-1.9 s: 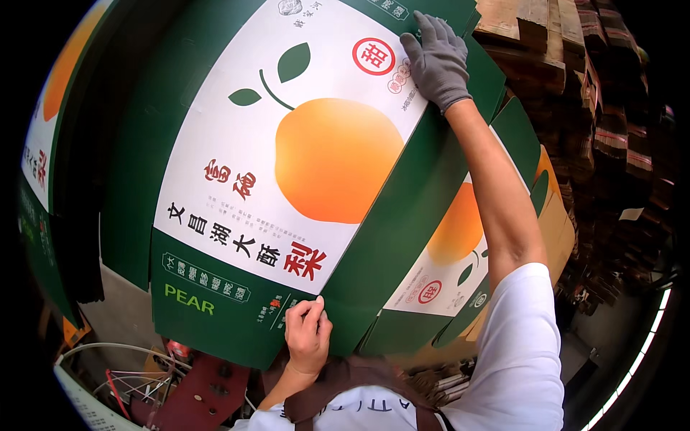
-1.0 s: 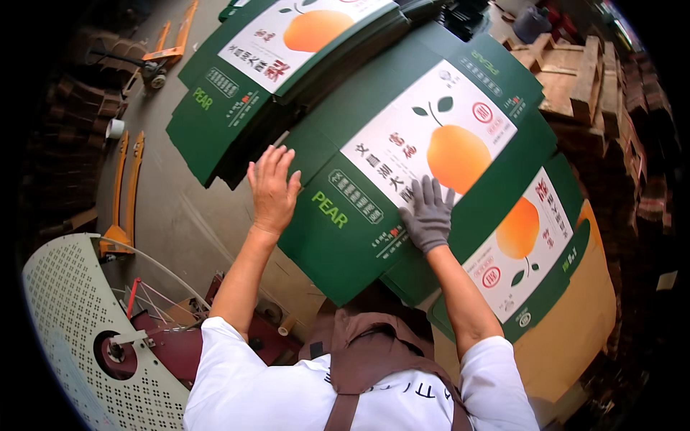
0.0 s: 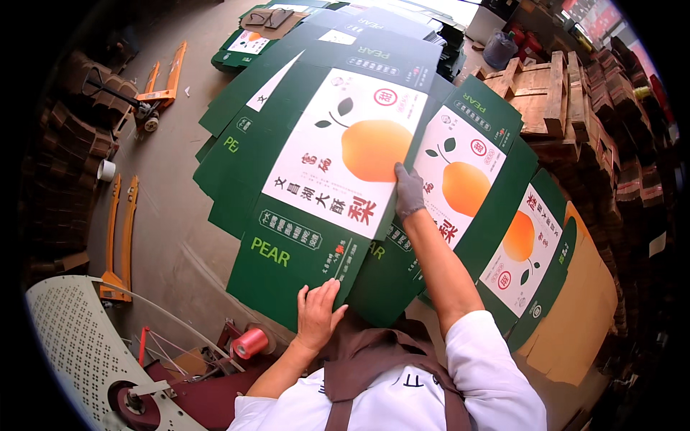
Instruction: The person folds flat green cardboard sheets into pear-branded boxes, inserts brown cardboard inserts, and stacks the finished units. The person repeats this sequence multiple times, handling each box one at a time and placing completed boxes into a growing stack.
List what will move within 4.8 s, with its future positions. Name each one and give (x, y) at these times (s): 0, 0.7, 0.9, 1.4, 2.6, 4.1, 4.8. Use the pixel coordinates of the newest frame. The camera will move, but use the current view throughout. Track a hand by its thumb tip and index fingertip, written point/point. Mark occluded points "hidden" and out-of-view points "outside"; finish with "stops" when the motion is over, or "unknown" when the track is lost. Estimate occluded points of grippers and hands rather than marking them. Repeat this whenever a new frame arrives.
green PEAR-printed box sheet: (345, 154) (439, 183) (453, 182) (471, 177) stops
green lid sheet with brown back: (571, 302) (571, 302) (571, 302) (573, 319) (600, 332) (490, 264) (500, 250)
left hand: (343, 310)/(336, 283) (324, 278)/(317, 275) (319, 269)/(311, 266) (428, 296)/(431, 278) (481, 334)/(497, 312) (403, 226)/(392, 203) (532, 241)/(542, 231)
right hand: (397, 163)/(396, 162) (478, 206)/(475, 208) (475, 206)/(478, 212) (540, 351)/(540, 355) (582, 368)/(578, 373) (519, 311)/(518, 316) (510, 314)/(508, 319)

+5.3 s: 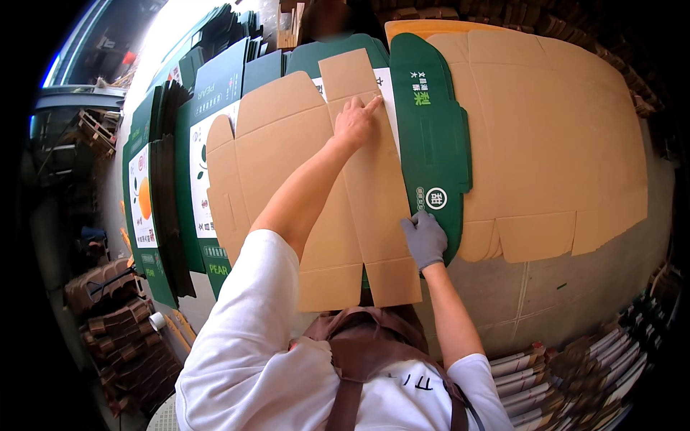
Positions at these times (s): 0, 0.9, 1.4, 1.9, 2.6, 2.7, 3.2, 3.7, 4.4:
green lid sheet with brown back: (302, 178) (312, 188) (302, 190) stops
left hand: (364, 118)/(375, 97) (415, 224)/(426, 207) (421, 267)/(416, 257) (412, 182)/(406, 168) (413, 171)/(403, 166) (415, 161)/(406, 166) (397, 168)/(397, 166) (417, 179)/(414, 179) (488, 303)/(486, 305)
right hand: (406, 219)/(415, 224) (420, 228)/(425, 222) (418, 324)/(417, 321) (411, 309)/(409, 306) (414, 308)/(412, 304) (413, 307)/(410, 304) (414, 310)/(412, 308) (413, 304)/(409, 301) (448, 333)/(444, 332)

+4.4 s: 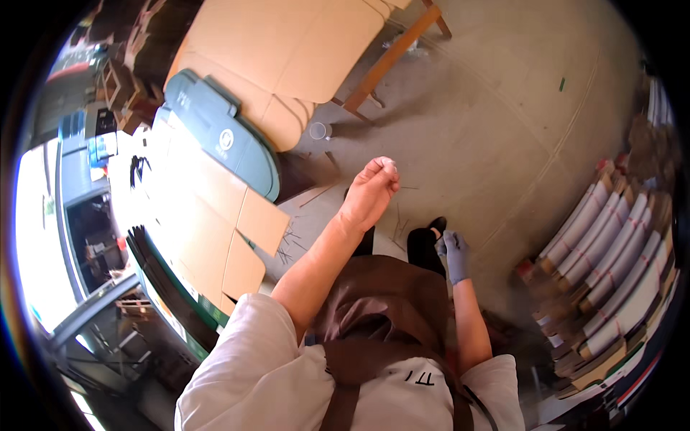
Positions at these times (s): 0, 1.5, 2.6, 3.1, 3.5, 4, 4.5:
green lid sheet with brown back: (194, 221) (200, 228) (163, 275) (153, 294) (115, 215) (183, 160) (194, 156)
left hand: (386, 160)/(388, 165) (238, 235)/(224, 230) (180, 405)/(172, 405) (172, 414)/(168, 414) (150, 350)/(148, 349) (211, 286)/(210, 286) (219, 280)/(207, 277)
right hand: (447, 233)/(443, 235) (252, 255)/(259, 250) (111, 197)/(118, 200) (93, 247)/(95, 246) unknown

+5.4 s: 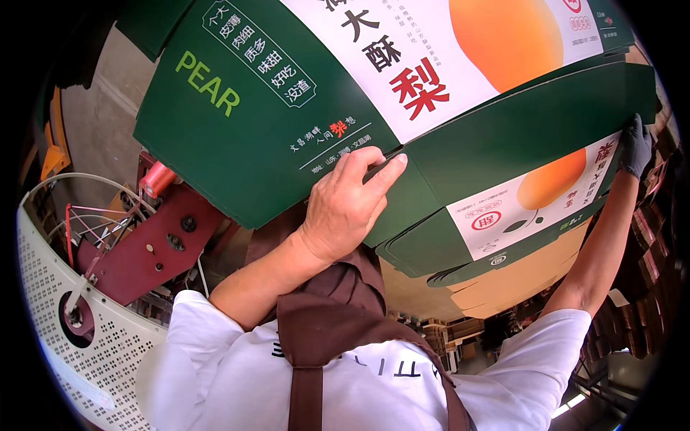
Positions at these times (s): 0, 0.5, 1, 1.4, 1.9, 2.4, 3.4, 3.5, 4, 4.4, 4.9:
green lid sheet with brown back: (534, 192) (533, 193) (528, 186) (517, 176) (516, 178) (514, 177) (523, 185) (521, 184) (536, 180) stops
left hand: (372, 186)/(402, 157) (370, 187)/(401, 155) (370, 182)/(399, 149) (366, 183)/(391, 153) (365, 182)/(390, 155) (364, 183)/(390, 155) (360, 187)/(385, 159) (363, 185)/(388, 158) (373, 166)/(390, 138) unknown
right hand: (635, 114)/(634, 113) (633, 113)/(633, 114) (626, 107)/(628, 109) (617, 104)/(621, 106) (612, 101)/(616, 104) (609, 98)/(614, 102) (585, 12)/(598, 13) (576, 14)/(594, 13) (403, 40)/(444, 4) (368, 76)/(414, 34) outside

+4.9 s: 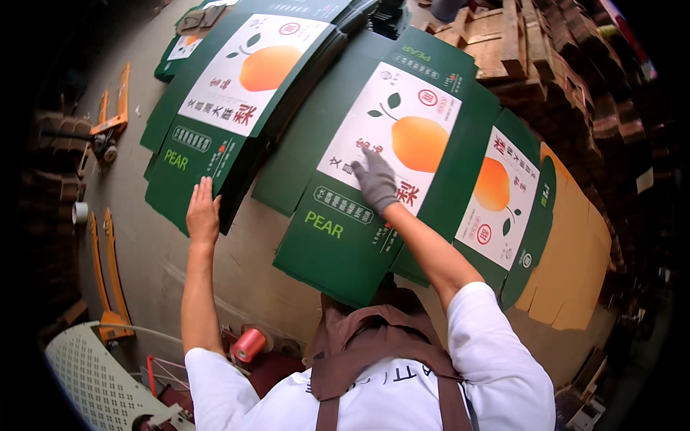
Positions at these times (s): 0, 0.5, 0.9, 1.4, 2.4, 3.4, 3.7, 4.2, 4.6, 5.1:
green PEAR-printed box sheet: (250, 73) (299, 116) (407, 158) (405, 141) stops
green lid sheet with brown back: (571, 253) (571, 253) (571, 253) (571, 253) (563, 271) (649, 272) (567, 232) (511, 228) (506, 225) (502, 207)
left hand: (221, 196)/(211, 176) (242, 290)/(217, 278) (278, 266)/(275, 259) (293, 259)/(292, 254) (475, 276)/(483, 260) (508, 258)/(505, 260) (511, 212)/(507, 221) (432, 271)/(429, 267) (431, 270)/(427, 268) (419, 250)/(418, 233)
right hand: (355, 164)/(368, 149) (334, 145)/(333, 145) (445, 201)/(442, 196) (442, 174)/(441, 176) (541, 315)/(539, 319) (632, 321)/(633, 317) (537, 287)/(541, 288) (506, 157)/(509, 152) (509, 130)/(514, 135) (507, 110)/(508, 108)

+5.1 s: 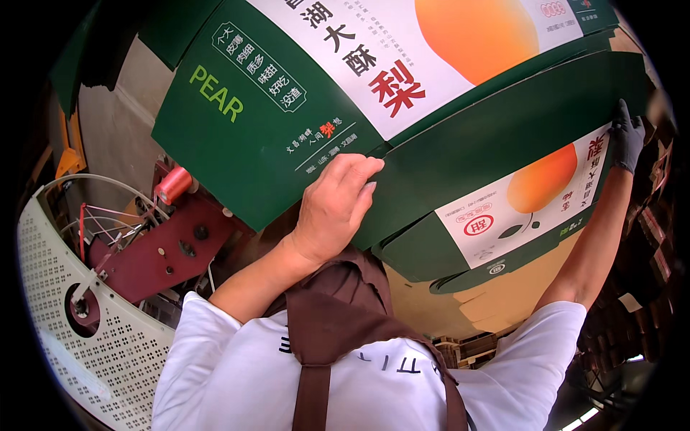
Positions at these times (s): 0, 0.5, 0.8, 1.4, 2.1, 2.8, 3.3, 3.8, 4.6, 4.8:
green lid sheet with brown back: (528, 194) (530, 193) (530, 194) (531, 185) (528, 182) (525, 183) (527, 180) (536, 173) (544, 187) (544, 187)
right hand: (619, 100)/(620, 100) (617, 99)/(618, 95) (618, 101)/(618, 94) (610, 95)/(621, 103) (604, 92)/(617, 101) (604, 90)/(616, 99) (609, 86)/(625, 93) outside (462, 19)/outside (462, 18)/outside

